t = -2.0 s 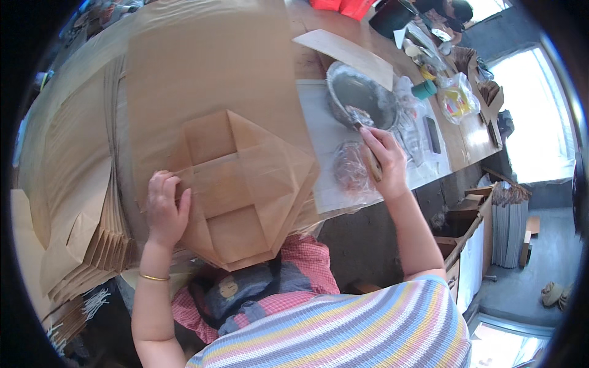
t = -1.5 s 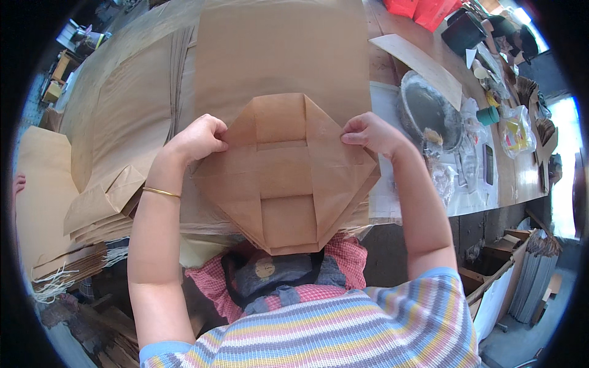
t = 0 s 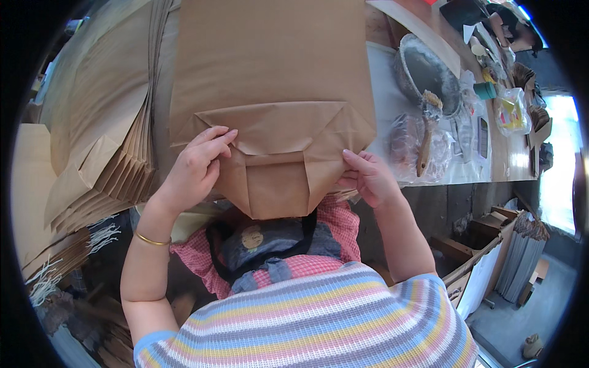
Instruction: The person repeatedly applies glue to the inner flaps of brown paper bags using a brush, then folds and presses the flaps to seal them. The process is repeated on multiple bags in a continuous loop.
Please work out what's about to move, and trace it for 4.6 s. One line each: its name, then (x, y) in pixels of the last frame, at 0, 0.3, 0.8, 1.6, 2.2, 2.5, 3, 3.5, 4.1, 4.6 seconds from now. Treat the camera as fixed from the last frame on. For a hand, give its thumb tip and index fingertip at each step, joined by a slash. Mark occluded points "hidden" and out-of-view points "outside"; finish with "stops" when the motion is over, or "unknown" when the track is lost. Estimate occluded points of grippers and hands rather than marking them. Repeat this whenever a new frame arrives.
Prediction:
brown paper bag: (273, 83) (271, 85) (269, 80) (270, 67) (272, 52) (248, 25) (84, 124) (99, 93) stops
brown paper bag: hidden hidden hidden (276, 186) (276, 186) (276, 186) (276, 186) (266, 60) (270, 73) (270, 59)
left hand: (213, 162)/(228, 150) (215, 168)/(233, 150) (220, 190)/(224, 173) (240, 110)/(216, 117) (258, 155)/(247, 108) (248, 114)/(242, 101) (73, 190)/(73, 171) (202, 141)/(203, 125) (200, 122)/(202, 124) (189, 114)/(192, 115)
right hand: (345, 149)/(340, 158) (359, 163)/(358, 157) (332, 174)/(328, 164) (306, 112)/(326, 115) (306, 149)/(323, 98) (321, 140)/(321, 109) (307, 136)/(300, 119) (349, 119)/(352, 94) (341, 114)/(339, 111) (343, 99)/(347, 94)

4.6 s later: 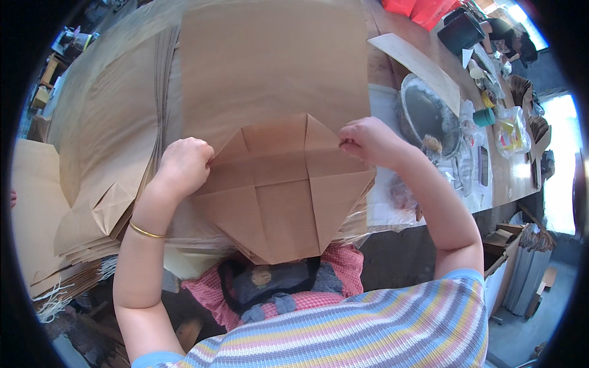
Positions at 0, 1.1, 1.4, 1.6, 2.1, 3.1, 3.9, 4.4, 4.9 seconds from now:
brown paper bag: (276, 115) (276, 121) (281, 118) (272, 119) (280, 117) (265, 129) (271, 123) stops
left hand: (200, 164)/(203, 165) (245, 210)/(227, 160) (261, 209)/(250, 156) (232, 206)/(215, 157) (247, 149)/(235, 132) (250, 123)/(246, 118) (217, 199)/(217, 174) (229, 199)/(236, 167) (236, 201)/(243, 184)
right hand: (346, 149)/(350, 144) (292, 209)/(302, 155) (284, 218)/(291, 157) (309, 197)/(312, 150) (332, 145)/(330, 135) (291, 192)/(285, 171) (342, 183)/(327, 155) (350, 188)/(342, 156) (330, 181)/(335, 178)

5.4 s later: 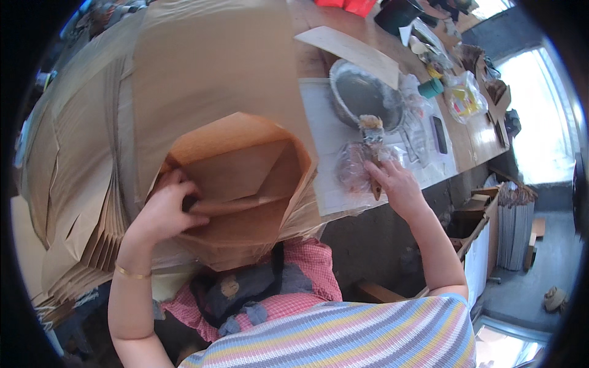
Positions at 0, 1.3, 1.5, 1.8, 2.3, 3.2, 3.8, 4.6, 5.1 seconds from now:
wooden-handled glue brush: (374, 153) (228, 190) (207, 175) (283, 153) (243, 188) (214, 188) (313, 103) (242, 136) (290, 235)
brown paper bag: (221, 110) (203, 131) (201, 131) (203, 131) (203, 127) (213, 128) (208, 117) (210, 140) (207, 132)
left hand: (198, 219)/(192, 198) (207, 235)/(177, 161) (208, 233)/(184, 166) (206, 231)/(189, 172) (190, 233)/(180, 212) (194, 177)/(183, 173) (200, 176)/(200, 177) (203, 209)/(187, 179) (199, 195)/(188, 161)
right hand: (382, 179)/(370, 163) (228, 172)/(231, 180) (200, 168)/(205, 177) (274, 149)/(280, 154) (260, 197)/(249, 181) (213, 182)/(219, 185) (332, 112)/(315, 104) (269, 127)/(247, 123) (292, 238)/(282, 226)

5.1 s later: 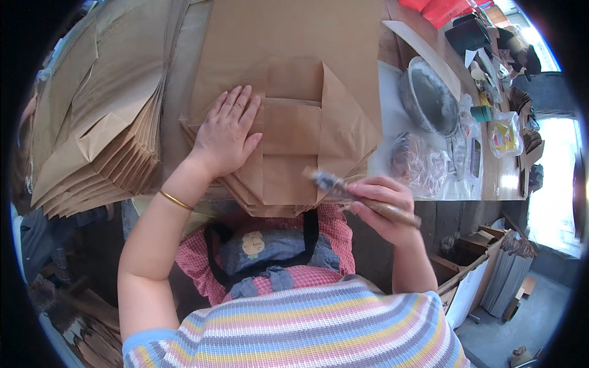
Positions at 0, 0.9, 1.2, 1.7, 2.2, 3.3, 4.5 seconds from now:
wooden-handled glue brush: (357, 195) (273, 201) (305, 235) (344, 214) (352, 62) (439, 151) (435, 147)
brown paper bag: (287, 74) (285, 75) (289, 78) (290, 76) (293, 75) (300, 61) (292, 79)
left hand: (255, 132)/(257, 95) (256, 116)/(263, 99) (256, 116)/(261, 98) (254, 117)/(261, 100) (251, 122)/(259, 103) (243, 123)/(244, 105) (228, 153)/(254, 135)
right hand: (349, 201)/(344, 186) (284, 210)/(271, 195) (313, 244)/(306, 230) (342, 216)/(340, 206) (344, 61)/(345, 64) (435, 170)/(435, 151) (367, 159)/(369, 139)

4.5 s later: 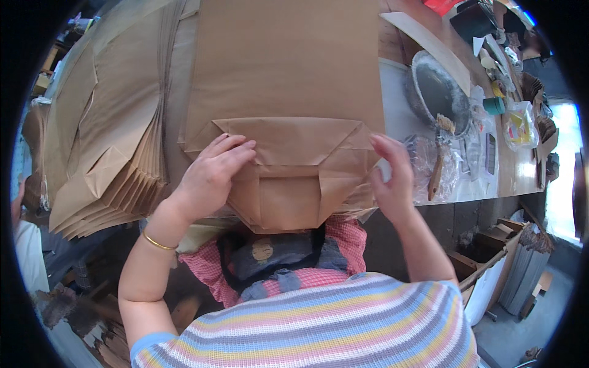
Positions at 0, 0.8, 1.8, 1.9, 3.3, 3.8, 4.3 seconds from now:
brown paper bag: (285, 92) (287, 98) (287, 84) (287, 83) (87, 100) (111, 102) (111, 102)
brown paper bag: hidden hidden (287, 197) (287, 197) (287, 197) (287, 197) (288, 91)
left hand: (229, 172)/(253, 152) (229, 186)/(241, 177) (263, 123)/(237, 125) (260, 125)/(235, 125) (72, 187)/(71, 163) (151, 190)/(164, 152) (250, 122)/(235, 102)
right hand: (372, 168)/(373, 146) (351, 201)/(350, 181) (323, 125)/(341, 132) (325, 128)/(342, 132) (313, 172)/(305, 157) (353, 147)/(354, 119) (333, 119)/(343, 105)

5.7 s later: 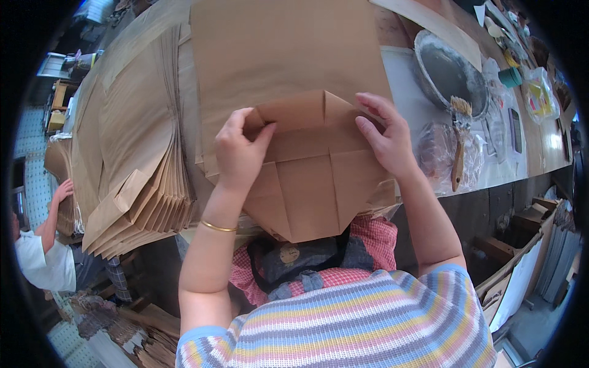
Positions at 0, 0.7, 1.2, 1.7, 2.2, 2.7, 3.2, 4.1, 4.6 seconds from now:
wooden-handled glue brush: (460, 137) (460, 137) (460, 137) (460, 137) (460, 137) (460, 137) (474, 93) (290, 155) (351, 134)
brown paper bag: (290, 90) (290, 92) (296, 95) (298, 93) (288, 92) (287, 84) (285, 76) (278, 85) (278, 88)
left hand: (270, 125)/(255, 111) (273, 105)/(276, 99) (280, 105)/(272, 107) (243, 179)/(245, 147) (244, 187)/(256, 159) (258, 162)/(251, 159) (254, 208)/(252, 179) (273, 206)/(239, 124) (277, 200)/(252, 132)
right hand: (358, 120)/(354, 106) (297, 134)/(290, 120) (338, 179)/(336, 163) (376, 159)/(363, 132) (354, 179)/(349, 171) (427, 164)/(422, 147) (470, 89)/(471, 91) (289, 148)/(288, 149) (350, 128)/(352, 128)

